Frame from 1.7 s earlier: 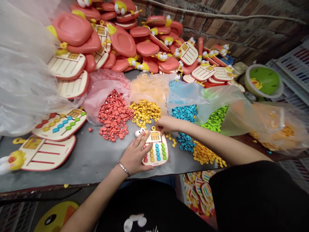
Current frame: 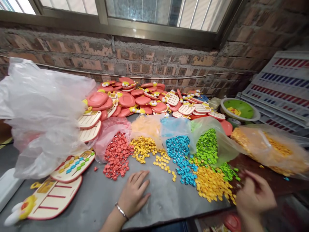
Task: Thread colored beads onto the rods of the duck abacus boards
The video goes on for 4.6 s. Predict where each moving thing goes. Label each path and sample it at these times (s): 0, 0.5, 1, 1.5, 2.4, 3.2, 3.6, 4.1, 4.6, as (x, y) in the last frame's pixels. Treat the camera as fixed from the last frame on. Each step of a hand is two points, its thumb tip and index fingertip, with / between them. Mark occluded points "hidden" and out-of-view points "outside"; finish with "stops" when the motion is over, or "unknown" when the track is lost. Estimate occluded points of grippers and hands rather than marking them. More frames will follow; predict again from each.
cream duck abacus board with red slots: (172, 99) (172, 99) (172, 103) (173, 117) (150, 195) (151, 188) stops
left hand: (147, 190)/(150, 183) (147, 185)/(147, 179) (146, 186)/(147, 181) (144, 186)/(148, 179) (147, 227)/(147, 181) (148, 219)/(143, 175) (147, 218)/(143, 176) (146, 218)/(143, 176) (147, 216)/(143, 173)

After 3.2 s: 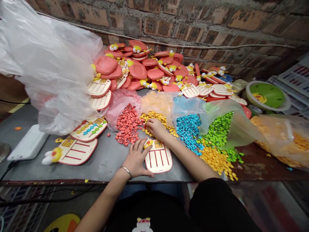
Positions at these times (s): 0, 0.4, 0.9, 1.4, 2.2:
right hand: (147, 126)/(145, 126) (146, 125)/(144, 127) (169, 138)/(167, 138) (164, 149)/(163, 148) (163, 137)/(160, 138)

